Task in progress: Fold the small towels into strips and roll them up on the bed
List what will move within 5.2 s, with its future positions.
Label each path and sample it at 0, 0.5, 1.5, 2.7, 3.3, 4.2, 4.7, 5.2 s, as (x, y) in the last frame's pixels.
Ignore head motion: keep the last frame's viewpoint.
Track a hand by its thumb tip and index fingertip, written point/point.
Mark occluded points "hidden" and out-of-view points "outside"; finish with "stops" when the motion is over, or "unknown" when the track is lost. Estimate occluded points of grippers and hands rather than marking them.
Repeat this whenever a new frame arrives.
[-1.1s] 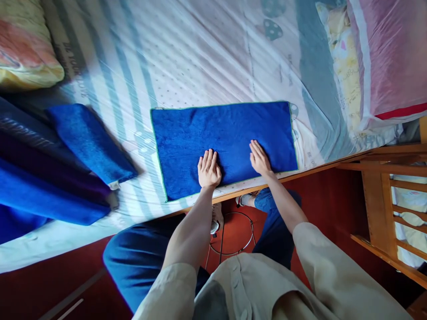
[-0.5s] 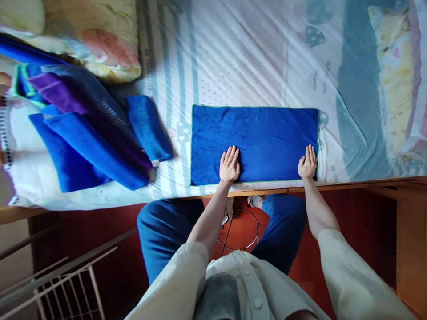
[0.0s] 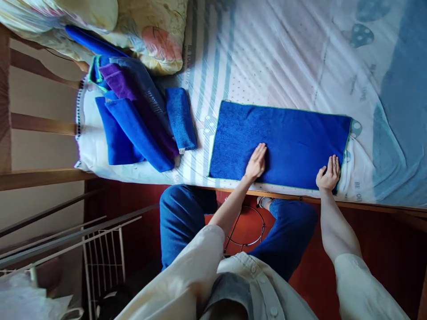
blue towel with green trim: (280, 147) (282, 149) (280, 149) (266, 152) (264, 150) (273, 147) (270, 147) (273, 151)
left hand: (263, 159)/(268, 146) (228, 151)/(225, 137) (242, 126)/(239, 113) (247, 149)/(248, 134) (247, 149)/(247, 134) (247, 148)/(247, 134) (248, 148)/(247, 133) (241, 179)/(243, 165)
right hand: (324, 167)/(329, 155) (324, 167)/(329, 155) (324, 167)/(328, 155) (303, 133)/(309, 121) (331, 137)/(339, 124) (285, 133)/(288, 120) (320, 152)/(325, 140) (332, 194)/(334, 184)

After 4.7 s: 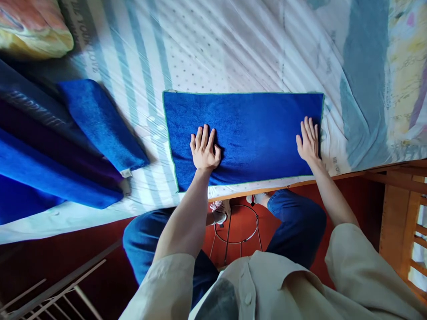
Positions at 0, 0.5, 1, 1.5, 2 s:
blue towel with green trim: (244, 139) (250, 143) (253, 151) stops
left hand: (218, 145)/(213, 127) (221, 182)/(219, 166) (192, 195)/(189, 179) (198, 202)/(199, 184) (245, 174)/(254, 165)
right hand: (297, 133)/(299, 119) (315, 171)/(315, 161) (258, 193)/(257, 190) (255, 181)/(253, 182) (256, 174)/(255, 174)

